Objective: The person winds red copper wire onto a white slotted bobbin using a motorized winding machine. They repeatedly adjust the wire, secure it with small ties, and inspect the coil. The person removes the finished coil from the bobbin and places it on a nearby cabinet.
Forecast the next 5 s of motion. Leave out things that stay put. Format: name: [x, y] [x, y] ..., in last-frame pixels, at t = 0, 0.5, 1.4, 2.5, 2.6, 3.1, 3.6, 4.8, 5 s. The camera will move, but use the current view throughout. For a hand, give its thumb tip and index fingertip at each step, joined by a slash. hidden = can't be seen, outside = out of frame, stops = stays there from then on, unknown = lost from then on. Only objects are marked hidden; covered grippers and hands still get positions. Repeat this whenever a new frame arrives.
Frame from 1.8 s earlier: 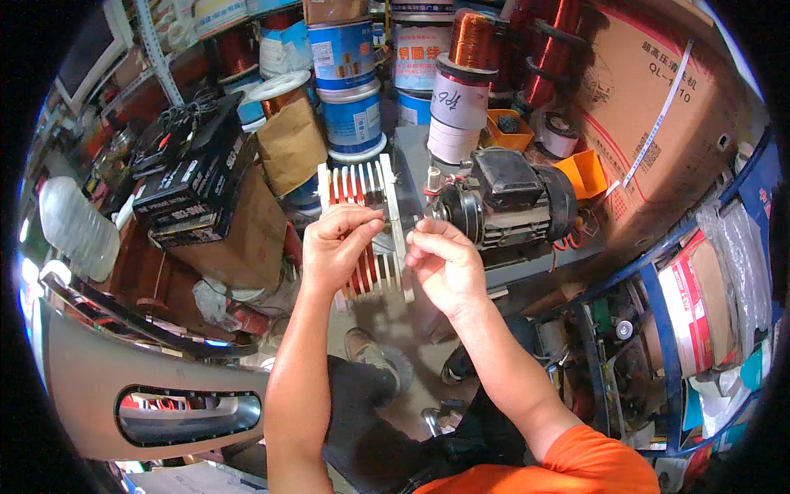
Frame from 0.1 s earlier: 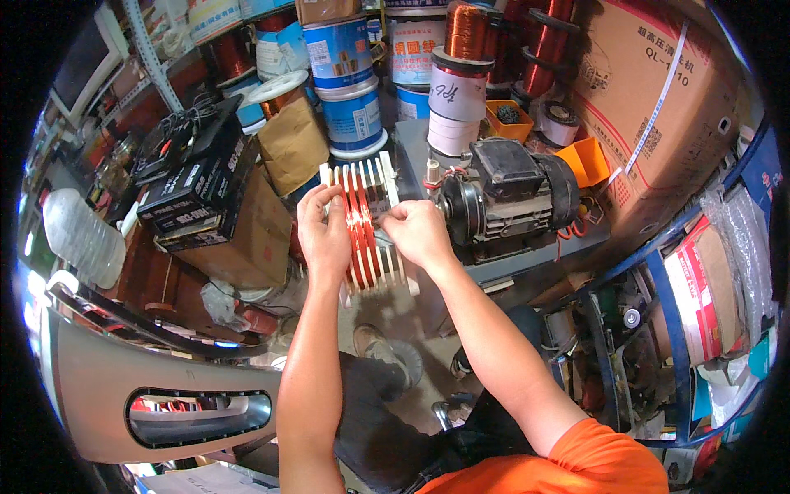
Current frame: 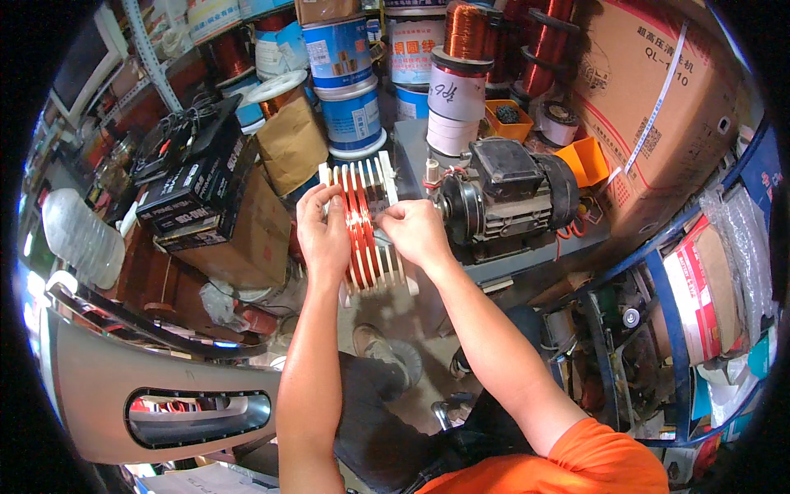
thin short tie wire: [374, 220] [369, 218] [366, 205] [362, 205] [361, 204] [366, 207] [373, 221] [355, 206] [363, 210]
left hand: [335, 200]/[336, 192] [349, 204]/[347, 190] [350, 209]/[349, 206] [352, 212]/[350, 205] [358, 214]/[353, 207] [361, 214]/[358, 209] [355, 207]/[352, 203] [333, 193]/[321, 190] [335, 192]/[322, 190]
right hand: [383, 218]/[384, 222] [379, 217]/[380, 215] [378, 206]/[377, 199] [370, 207]/[371, 205] [368, 206]/[369, 204] [375, 202]/[372, 198] [387, 225]/[389, 223] [388, 226]/[362, 196] [394, 217]/[377, 211]

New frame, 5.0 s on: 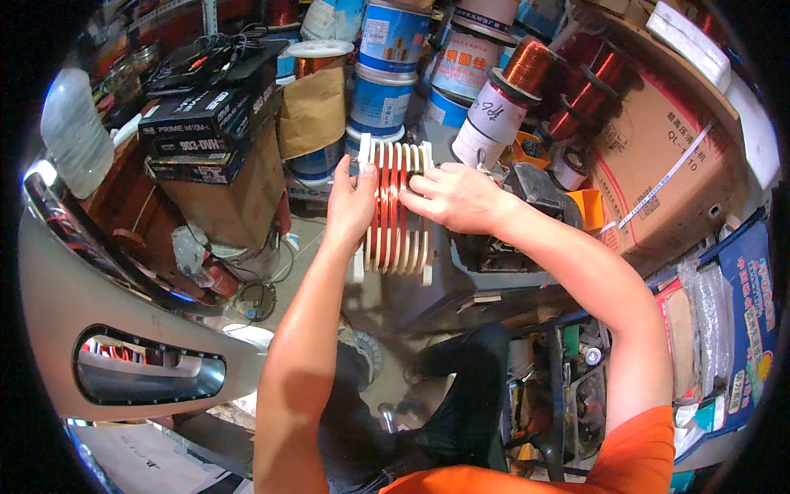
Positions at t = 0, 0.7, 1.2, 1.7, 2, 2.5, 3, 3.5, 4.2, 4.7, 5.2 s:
white slotted bobbin with red copper coils: [395, 207] [395, 207] [388, 206] [383, 207] [386, 206] [386, 206] [382, 207] [377, 208] [378, 209] [381, 208] [396, 204]
thin short tie wire: hidden hidden hidden hidden hidden hidden hidden hidden hidden [601, 193] [496, 223]
left hand: [368, 166]/[349, 161] [366, 168]/[345, 161] [357, 164]/[336, 157] [357, 167]/[342, 157] [364, 167]/[347, 154] [367, 170]/[351, 155] [365, 171]/[351, 158] [362, 173]/[344, 158] [366, 177]/[350, 162] [368, 174]/[347, 157] [489, 263]/[487, 234]
right hand: [427, 207]/[413, 196] [417, 214]/[417, 199] [617, 130]/[611, 146] [573, 214]/[573, 215] [583, 211]/[583, 210] [583, 205]/[583, 204] [581, 198]/[582, 203] [583, 199]/[584, 202] [584, 198]/[583, 203] [602, 190]/[599, 195] [513, 221]/[501, 221]

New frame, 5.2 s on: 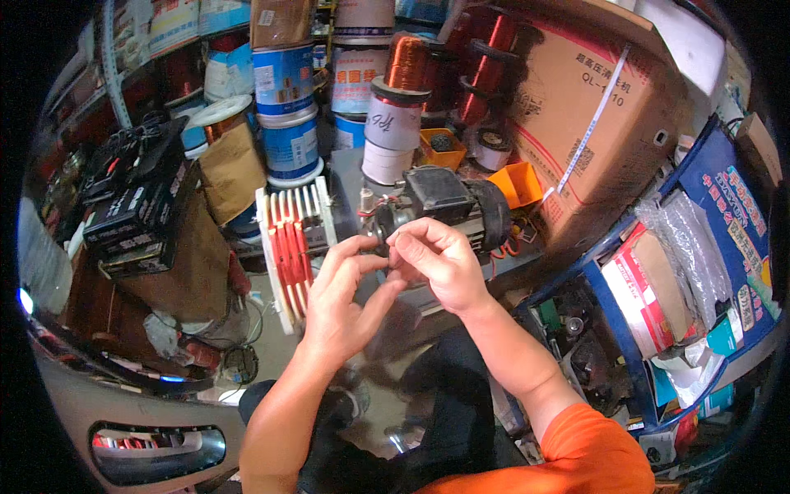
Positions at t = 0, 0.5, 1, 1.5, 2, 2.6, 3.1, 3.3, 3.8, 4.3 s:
thin short tie wire: [388, 246] [364, 254] [346, 245] [313, 232] [285, 234] [306, 237] [303, 230] [299, 232] stops
left hand: [395, 287]/[382, 260] [355, 267]/[351, 262] [242, 233]/[243, 240] [277, 232]/[302, 236] [255, 234]/[262, 228] [248, 222]/[259, 217] [252, 226]/[260, 223] [255, 228]/[263, 226] [272, 233]/[273, 226] [283, 234]/[280, 229]
right hand: [405, 238]/[394, 242] [377, 249]/[367, 253] [359, 252]/[349, 253] [332, 230]/[323, 232] [302, 237]/[301, 240] [316, 239]/[322, 240] [312, 230]/[324, 231] [308, 230]/[319, 228] [308, 241]/[314, 240] [306, 237]/[309, 233]

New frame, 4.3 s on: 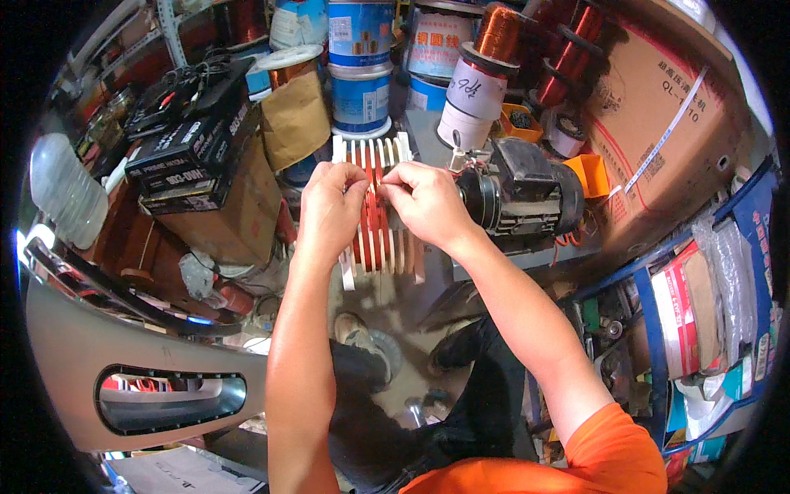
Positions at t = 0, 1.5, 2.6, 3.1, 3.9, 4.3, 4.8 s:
thin short tie wire: [375, 183] [368, 177] [358, 179] hidden hidden hidden hidden
left hand: [361, 182]/[356, 176] [363, 182]/[361, 181] [335, 168]/[334, 167] [346, 172]/[343, 172] stops
right hand: [386, 188]/[389, 184] [377, 180]/[370, 171] [386, 194]/[368, 174] [384, 190]/[387, 182] stops

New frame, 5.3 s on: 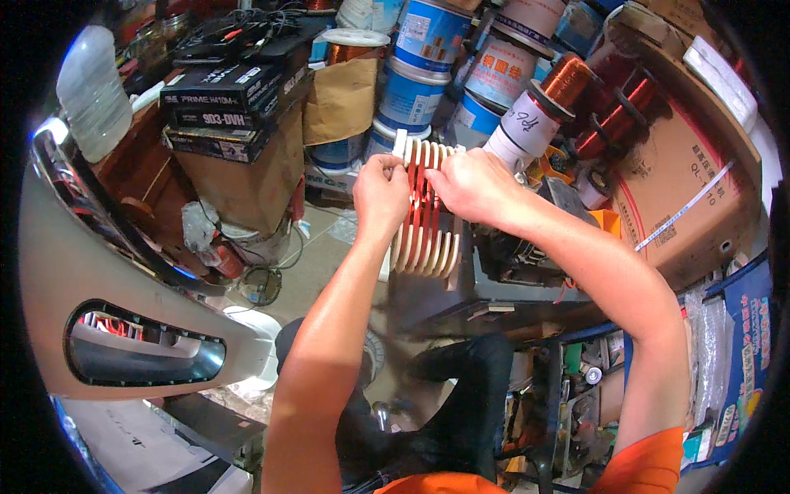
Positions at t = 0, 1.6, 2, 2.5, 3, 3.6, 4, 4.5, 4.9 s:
thin short tie wire: hidden hidden hidden [408, 169] [431, 175] [424, 185] [424, 199] [432, 200] [422, 198]
left hand: [397, 167]/[394, 165] [395, 167]/[391, 165] [392, 165]/[388, 164] [368, 130]/[425, 144] [418, 164]/[421, 176] [397, 144]/[401, 154] [413, 153]/[412, 168] [393, 169]/[390, 171] [394, 175]/[389, 176]
right hand: [428, 177]/[455, 187] [443, 206]/[450, 201] [444, 179]/[452, 175] [422, 185]/[422, 173] [443, 179]/[444, 183] [437, 185]/[433, 190] [438, 201]/[442, 201] [441, 202]/[444, 208] [432, 199]/[436, 205]

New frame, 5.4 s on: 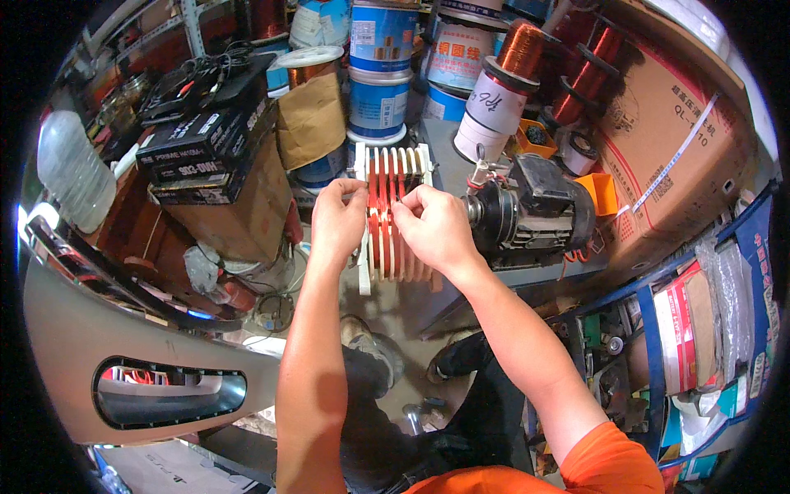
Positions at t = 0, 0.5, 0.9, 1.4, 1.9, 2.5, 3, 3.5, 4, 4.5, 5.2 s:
left hand: [359, 190]/[358, 188] [360, 192]/[361, 189] [363, 188]/[365, 176] [378, 200]/[379, 197] [378, 195]/[377, 191] [372, 191]/[373, 192] [375, 183]/[373, 176] [351, 177]/[354, 179] [364, 178]/[365, 185] stops
right hand: [397, 205]/[405, 214] [395, 208]/[404, 216] [398, 209]/[404, 213] [395, 200]/[396, 199] [392, 196]/[391, 195] [392, 191]/[392, 186] [392, 210]/[395, 207] [401, 203]/[384, 195] [398, 201]/[403, 194] [400, 192]/[415, 205] [396, 161]/[422, 168]

